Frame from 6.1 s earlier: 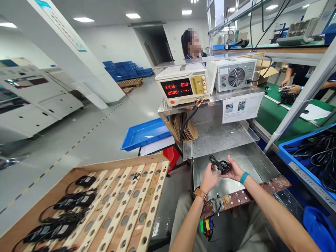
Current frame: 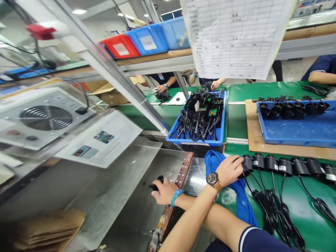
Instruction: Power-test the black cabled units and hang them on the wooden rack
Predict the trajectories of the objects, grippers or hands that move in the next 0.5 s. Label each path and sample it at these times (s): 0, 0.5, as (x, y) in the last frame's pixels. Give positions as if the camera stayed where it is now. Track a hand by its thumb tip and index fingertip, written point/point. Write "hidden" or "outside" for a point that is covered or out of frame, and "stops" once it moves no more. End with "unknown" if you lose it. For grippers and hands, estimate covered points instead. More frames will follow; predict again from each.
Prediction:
black cylindrical unit with cable: (247, 165) outside
small black pump head cover: (157, 184) (150, 190)
left hand: (242, 175)/(241, 171) outside
right hand: (152, 195)/(153, 183) (146, 187)/(147, 184)

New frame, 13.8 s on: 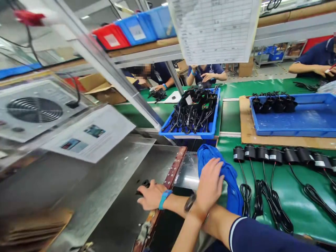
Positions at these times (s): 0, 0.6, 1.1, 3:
black cylindrical unit with cable: (239, 154) (233, 156) outside (108, 210)
left hand: (221, 178)/(224, 166) (234, 162)/(236, 151) outside outside/(149, 238)

